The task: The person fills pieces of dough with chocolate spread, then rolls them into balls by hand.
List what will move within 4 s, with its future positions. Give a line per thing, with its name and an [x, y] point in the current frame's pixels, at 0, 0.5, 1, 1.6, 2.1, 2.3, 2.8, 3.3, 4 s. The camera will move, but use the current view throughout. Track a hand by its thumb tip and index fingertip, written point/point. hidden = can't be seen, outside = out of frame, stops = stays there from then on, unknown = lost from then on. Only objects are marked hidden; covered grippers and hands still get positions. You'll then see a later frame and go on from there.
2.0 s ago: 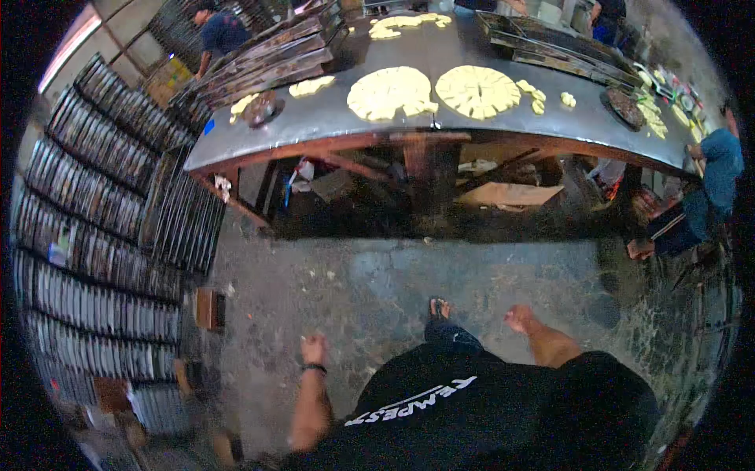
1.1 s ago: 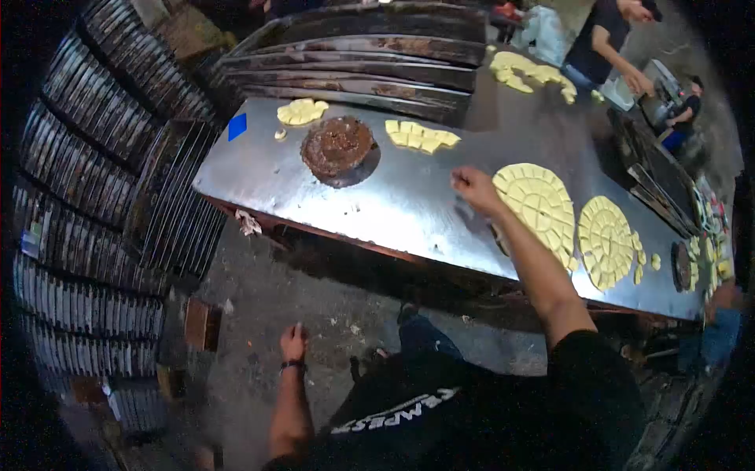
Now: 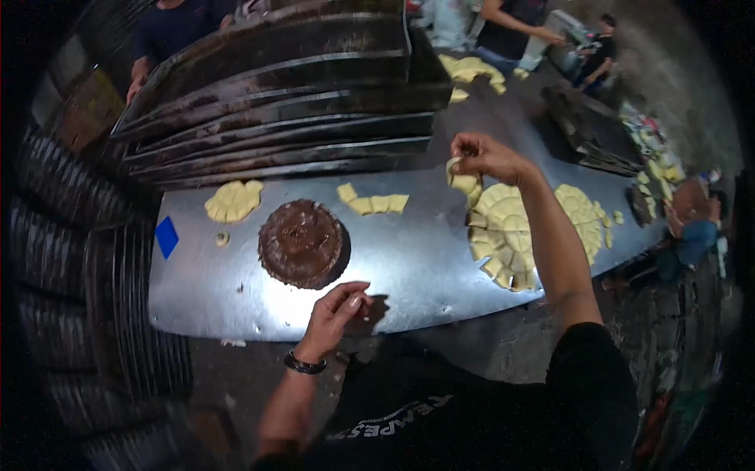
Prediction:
yellow dough piece: [460, 174] [512, 267] [555, 278] [561, 253] [545, 256] [537, 261] [590, 207] [537, 238] [592, 163]
yellow dough piece: hidden hidden hidden hidden hidden hidden hidden [489, 252] [419, 291]
yellow dough piece: hidden [439, 297] [443, 269] [383, 179] stops
yellow dough piece: hidden [452, 264] [485, 297] [489, 250] [469, 260] [468, 267] [448, 221] [428, 179] [428, 179]
left hand: [359, 299]/[367, 286] [466, 276]/[464, 267] [476, 262]/[474, 261] [508, 219]/[498, 204] [509, 250]/[506, 227] [516, 255]/[511, 242] [471, 205]/[465, 186] [515, 254]/[505, 237] [440, 294]/[425, 273]
right hand: [454, 173]/[458, 162] [493, 260]/[476, 244] [528, 282]/[512, 284] [541, 248]/[526, 235] [524, 258]/[520, 247] [514, 263]/[512, 254] [582, 224]/[572, 203] [528, 246]/[526, 231] [573, 183]/[585, 161]

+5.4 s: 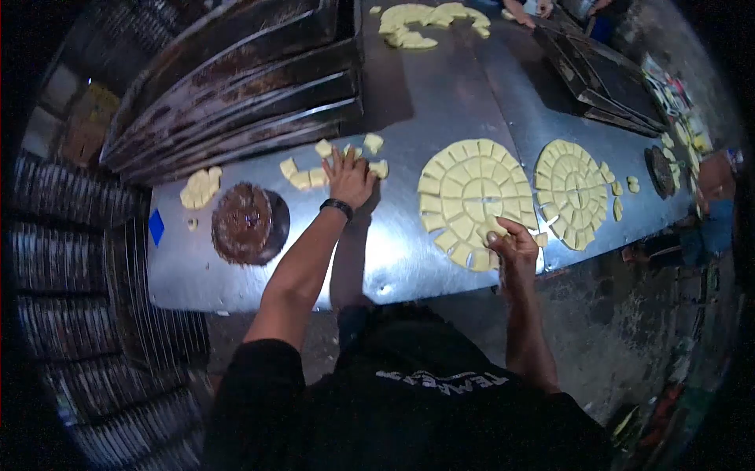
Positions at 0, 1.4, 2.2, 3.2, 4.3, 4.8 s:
yellow dough piece: [498, 233] [237, 247] [331, 274] [347, 257] [341, 226] [341, 226]
yellow dough piece: [336, 173] [336, 173] [336, 173] [336, 173] [336, 171] [362, 224]
left hand: [373, 172]/[365, 155] [206, 284]/[220, 265] [313, 281]/[317, 275] [224, 270]/[243, 261] [211, 262]/[231, 262] [300, 256]/[305, 247]
right hand: [491, 236]/[495, 221] [233, 248]/[231, 244] [350, 270]/[336, 258] [344, 263]/[347, 258] [334, 181]/[348, 172] [367, 229]/[371, 216]

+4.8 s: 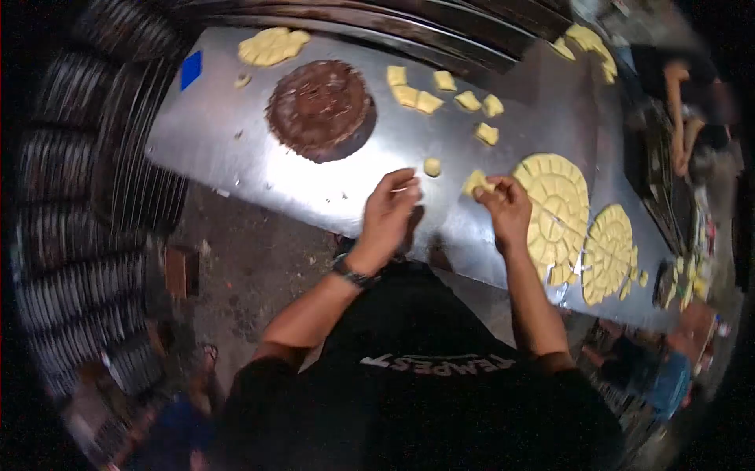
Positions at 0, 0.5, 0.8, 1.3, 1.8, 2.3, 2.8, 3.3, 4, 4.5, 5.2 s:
yellow dough piece: [477, 184] [342, 222] [281, 125] [288, 119] [376, 240] [357, 210] [444, 225] [446, 201] [449, 169] hidden hidden
yellow dough piece: [428, 102] [428, 102] [428, 102] [428, 102] [428, 102] [428, 102] [428, 102] [428, 102] [428, 102] [416, 155] [314, 144]
left hand: [409, 183]/[411, 175] [305, 188]/[317, 169] [244, 159]/[268, 147] [230, 153]/[255, 134] [355, 243]/[361, 234] [347, 221]/[356, 200] [382, 199]/[397, 188] [197, 239]/[200, 220] [399, 146]/[420, 159] [364, 168]/[371, 164] [259, 177]/[288, 164]
right hand: [478, 191]/[487, 181] [339, 218]/[323, 199] [296, 133]/[288, 123] [306, 110]/[291, 102] [397, 238]/[376, 225] [372, 207]/[367, 197] [447, 248]/[447, 239] [453, 207]/[448, 200] [442, 141]/[452, 148] [415, 161]/[425, 148] [325, 155]/[307, 146]

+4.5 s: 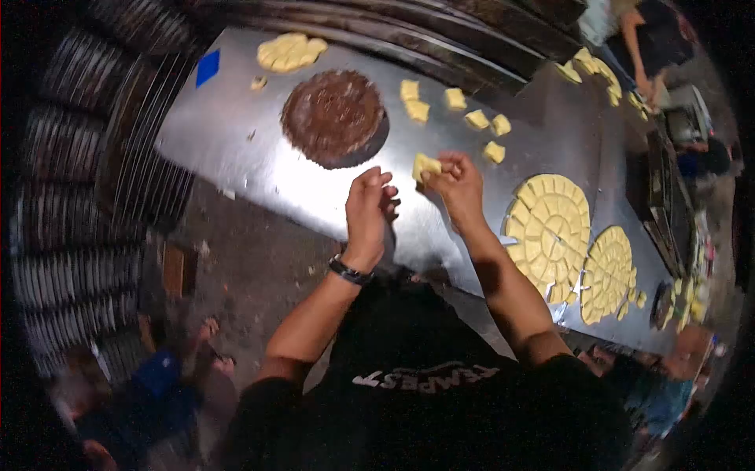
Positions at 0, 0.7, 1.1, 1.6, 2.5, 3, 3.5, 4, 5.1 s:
yellow dough piece: [426, 168] [327, 150] [322, 137] [392, 204] [433, 240] [427, 251] [345, 288] [367, 308] hidden
left hand: [375, 177]/[382, 173] [270, 178]/[298, 169] [260, 157]/[293, 151] [342, 195]/[379, 192] [420, 247]/[426, 234] [428, 266]/[428, 250] [332, 289]/[338, 275] [362, 300]/[368, 290] [314, 293]/[324, 279]
right hand: [425, 174]/[435, 161] [339, 160]/[321, 150] [320, 137]/[314, 133] [408, 202]/[385, 181] [447, 238]/[435, 220] [432, 249]/[434, 242] [354, 291]/[347, 280] [364, 295]/[357, 291] [431, 237]/[432, 234]

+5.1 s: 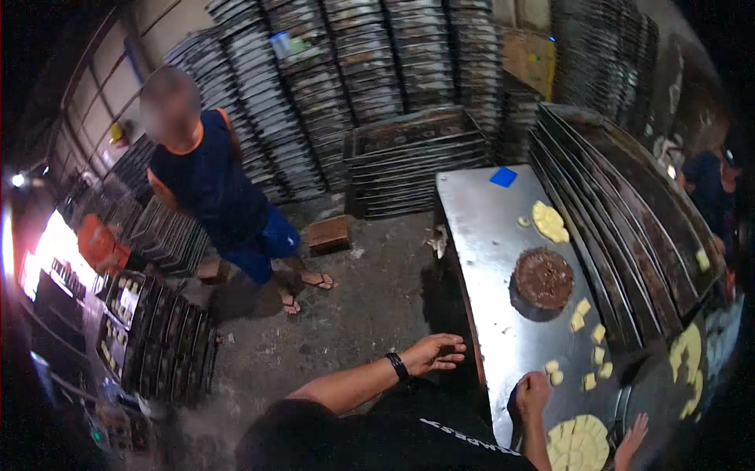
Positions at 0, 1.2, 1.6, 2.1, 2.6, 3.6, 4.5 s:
yellow dough piece: [589, 382] [589, 382] [588, 379] [514, 364] [551, 284] [536, 394] [526, 404]
left hand: [455, 337]/[460, 340] [553, 338]/[552, 355] [528, 340]/[530, 347] [532, 333]/[533, 325] [497, 275]/[504, 283] [539, 378]/[541, 382] [532, 348]/[534, 355]
right hand: [521, 385]/[523, 384] [563, 353]/[569, 355] [591, 381]/[595, 374] [519, 361]/[529, 346] [549, 295]/[544, 282] [540, 408]/[544, 395] [512, 418]/[516, 413]

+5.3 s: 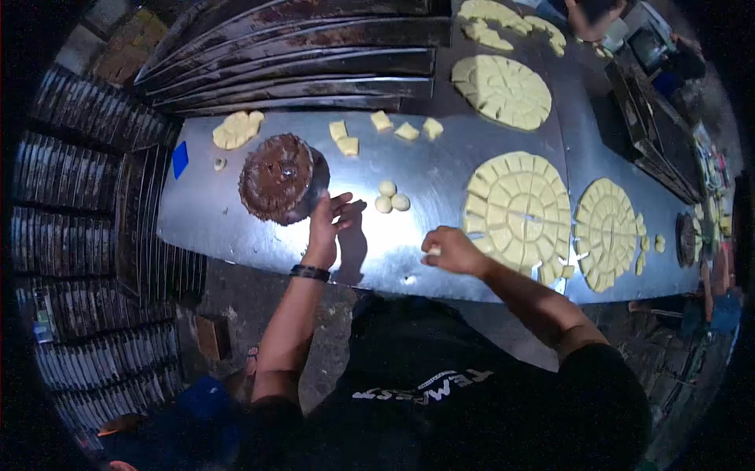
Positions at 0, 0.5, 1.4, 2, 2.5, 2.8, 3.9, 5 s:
yellow dough piece: [383, 204] [385, 195] [210, 26] hidden hidden hidden hidden hidden
yellow dough piece: [400, 203] [396, 197] [218, 20] hidden hidden hidden hidden hidden
yellow dough piece: [387, 188] [390, 188] [205, 26] hidden hidden hidden hidden hidden
yellow dough piece: [434, 250] [391, 200] [213, 17] hidden hidden hidden hidden hidden
yellow dough piece: [348, 146] [348, 146] [348, 146] [344, 148] [274, 190] [193, 347] [271, 196] [296, 263]
left hand: [326, 190]/[349, 195] [367, 169]/[387, 187] [151, 227]/[162, 219] [171, 344]/[178, 335] [183, 335]/[190, 325] [171, 336]/[177, 330] [231, 236]/[262, 221] [284, 270]/[290, 262]
right hand: [422, 253]/[424, 245] [375, 205]/[391, 183] [201, 1]/outside [350, 156]/[346, 139] [255, 207]/[259, 198] [195, 340]/[194, 329] [287, 196]/[273, 190] [314, 256]/[301, 244]

